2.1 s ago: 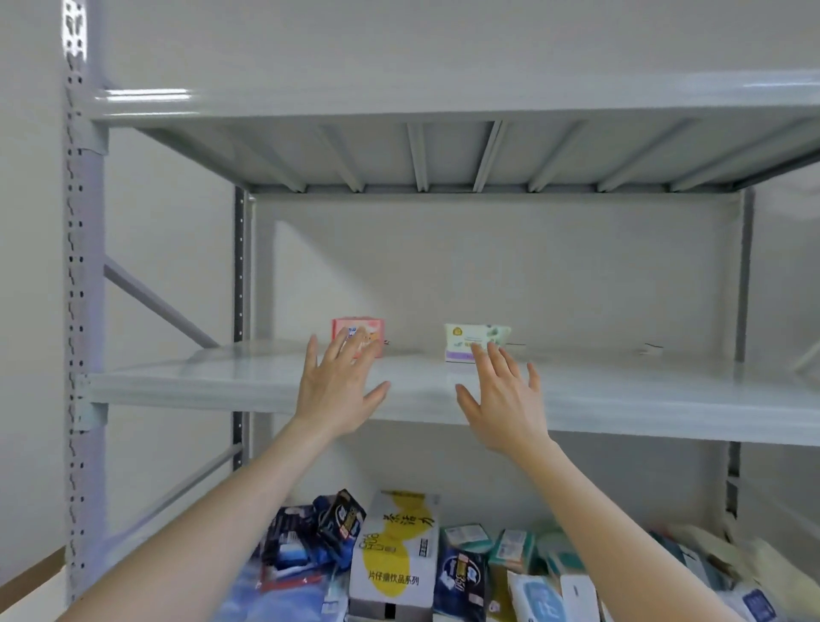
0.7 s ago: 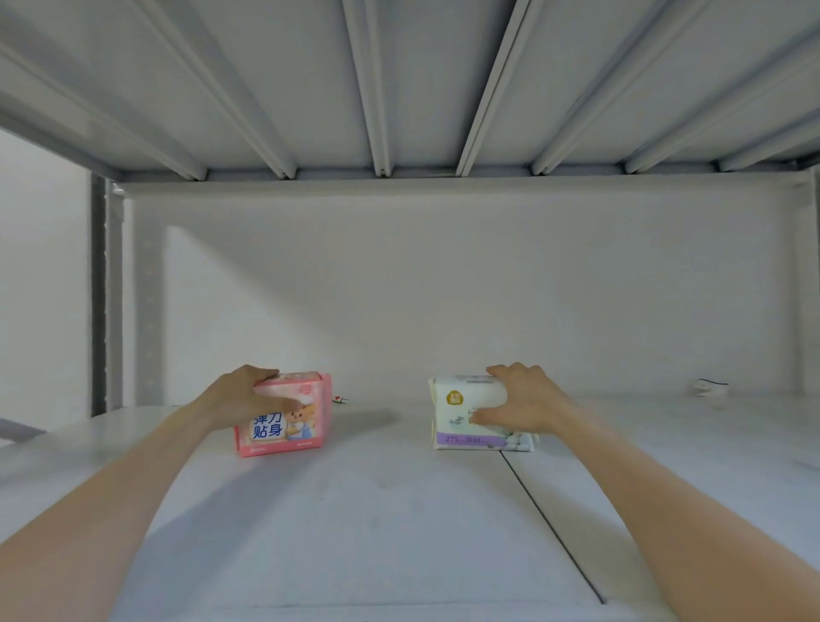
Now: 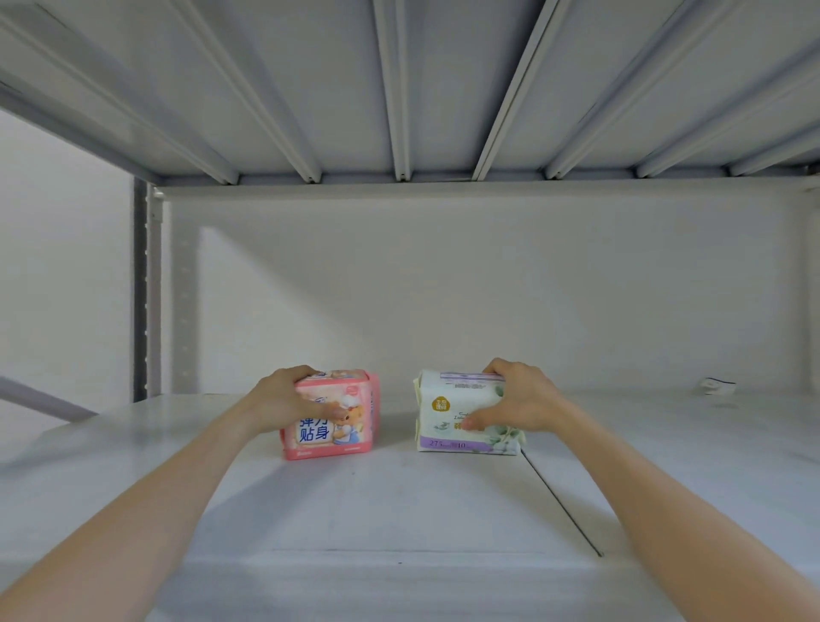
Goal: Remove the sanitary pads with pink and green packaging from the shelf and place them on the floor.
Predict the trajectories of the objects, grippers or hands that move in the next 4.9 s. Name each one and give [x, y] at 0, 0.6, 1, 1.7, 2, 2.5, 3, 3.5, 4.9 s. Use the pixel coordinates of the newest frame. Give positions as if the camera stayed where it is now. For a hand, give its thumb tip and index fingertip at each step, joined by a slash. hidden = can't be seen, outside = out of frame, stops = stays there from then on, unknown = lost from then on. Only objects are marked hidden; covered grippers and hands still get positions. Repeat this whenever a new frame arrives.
pink sanitary pad pack: [329, 414] [308, 408] [242, 505] hidden hidden hidden hidden hidden hidden
pale green sanitary pad pack: [468, 413] [492, 414] [555, 494] hidden hidden hidden hidden hidden hidden
left hand: [344, 417]/[330, 390] [327, 399]/[288, 360] [263, 514]/[224, 411] unknown
right hand: [461, 423]/[481, 384] [477, 436]/[529, 391] [546, 538]/[610, 446] unknown

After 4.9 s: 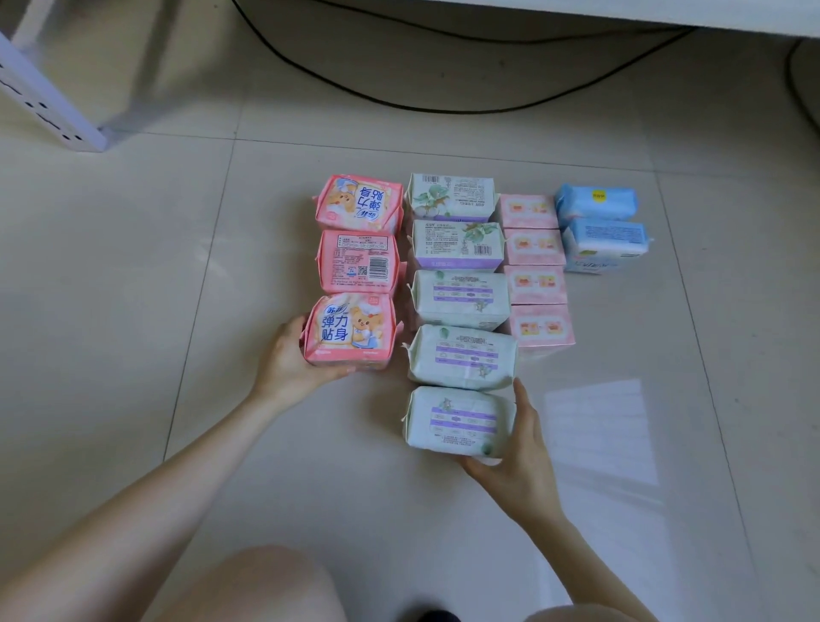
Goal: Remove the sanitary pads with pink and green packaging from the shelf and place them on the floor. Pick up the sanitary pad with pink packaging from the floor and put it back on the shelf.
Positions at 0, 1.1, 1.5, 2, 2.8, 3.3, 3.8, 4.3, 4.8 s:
pale green sanitary pad pack: [457, 422] [436, 420] [436, 420] [436, 420] [436, 420] [436, 420] [436, 420] [436, 420] hidden
pink sanitary pad pack: [359, 204] [359, 204] [359, 204] [359, 204] [359, 191] [256, 112] outside hidden hidden
pink sanitary pad pack: [359, 263] [359, 263] [359, 263] [359, 263] [348, 251] [331, 207] outside hidden hidden
left hand: [359, 371]/[339, 322] [242, 205]/[225, 134] [288, 200]/[281, 143] [335, 228]/[337, 164] [334, 215]/[345, 174] [243, 153]/[236, 106] outside unknown
right hand: [451, 451]/[515, 378] [376, 281]/[435, 216] [344, 268]/[392, 213] [335, 284]/[387, 239] [324, 282]/[377, 228] [334, 238]/[372, 183] outside unknown

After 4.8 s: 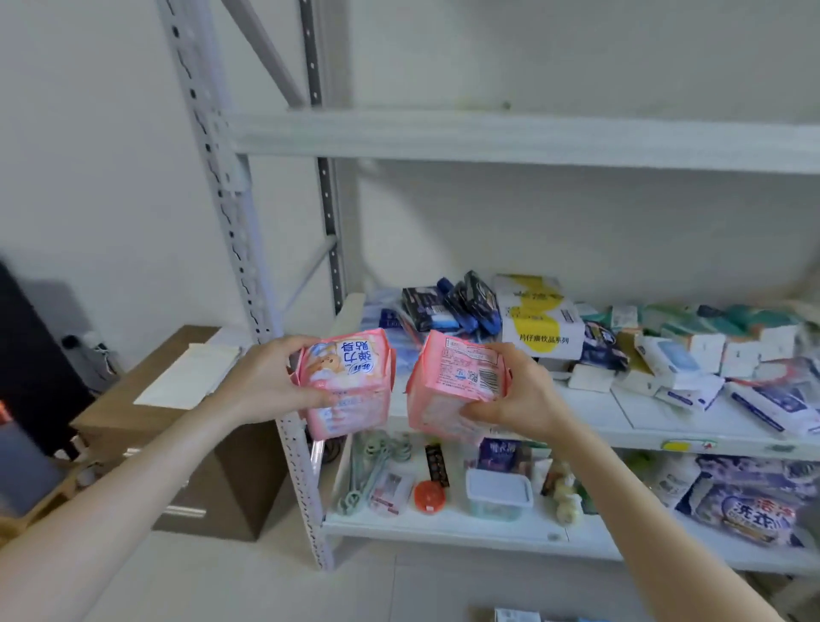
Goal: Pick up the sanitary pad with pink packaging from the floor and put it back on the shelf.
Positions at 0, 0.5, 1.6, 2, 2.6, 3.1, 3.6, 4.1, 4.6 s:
pink sanitary pad pack: [346, 382] [315, 160] [358, 71] [354, 76] [347, 79] [319, 77] hidden hidden hidden
pink sanitary pad pack: [456, 386] [458, 183] [427, 57] [419, 62] [405, 82] [354, 73] [340, 76] stops
left hand: [335, 402]/[330, 349] [297, 170]/[293, 119] [349, 61]/[348, 52] [347, 69]/[345, 62] [333, 88]/[329, 78] [335, 108]/[325, 100] [330, 104]/[323, 96] [326, 99]/[313, 91] [322, 87]/[304, 82]
right hand: [462, 411]/[479, 351] [470, 206]/[487, 141] [431, 56]/[441, 31] [423, 59]/[432, 44] [409, 75]/[418, 63] [366, 74]/[373, 58] [349, 74]/[358, 69] [346, 68]/[360, 70] [363, 61]/[379, 53]

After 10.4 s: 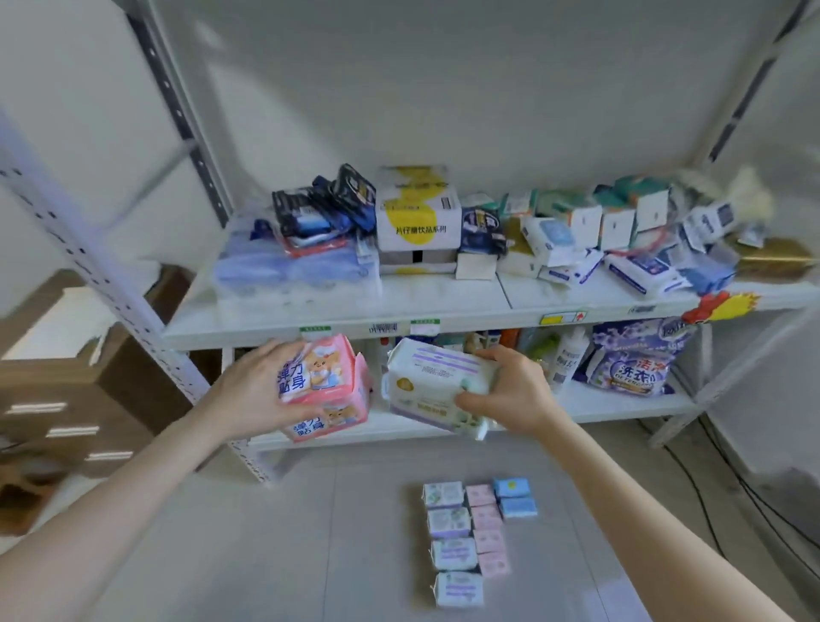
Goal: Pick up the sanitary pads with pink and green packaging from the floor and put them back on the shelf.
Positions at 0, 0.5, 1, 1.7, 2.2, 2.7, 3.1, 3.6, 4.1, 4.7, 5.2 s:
pink sanitary pad pack: [324, 387] [106, 236] outside outside outside outside outside stops
pale green sanitary pad pack: [439, 387] [331, 221] outside outside outside outside outside outside outside outside outside
left hand: [328, 412]/[310, 344] [80, 262]/[79, 153] outside outside outside outside outside outside outside outside outside
right hand: [457, 398]/[473, 353] [340, 228]/[365, 160] outside outside outside outside outside outside outside outside outside

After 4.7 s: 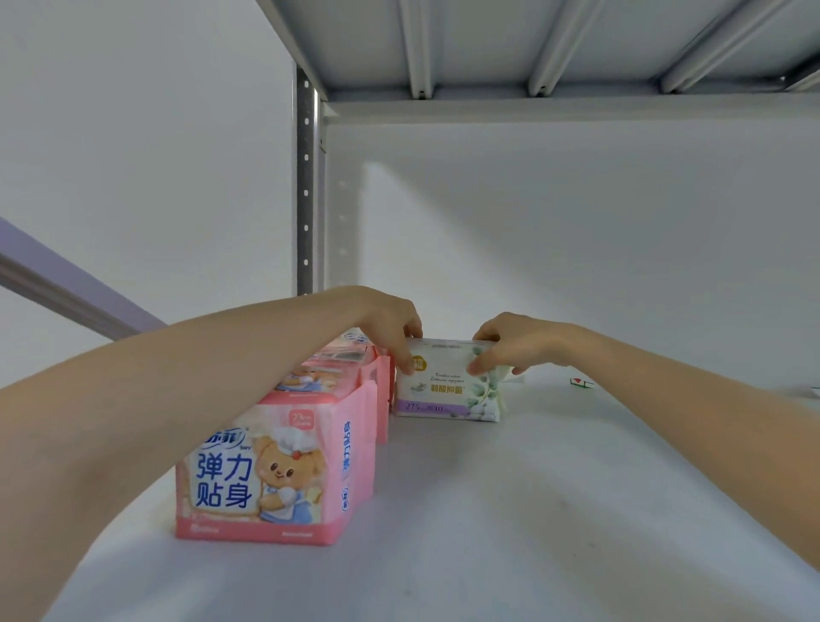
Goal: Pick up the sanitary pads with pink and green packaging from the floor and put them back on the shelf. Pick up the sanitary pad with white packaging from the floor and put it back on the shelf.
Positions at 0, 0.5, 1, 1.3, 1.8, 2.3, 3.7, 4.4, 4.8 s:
left hand: [418, 367]/[418, 340] [432, 355]/[427, 310] [412, 459]/[394, 348] outside/[397, 502] unknown
right hand: [468, 368]/[473, 354] [485, 353]/[495, 306] [528, 451]/[545, 365] outside/[640, 509] unknown

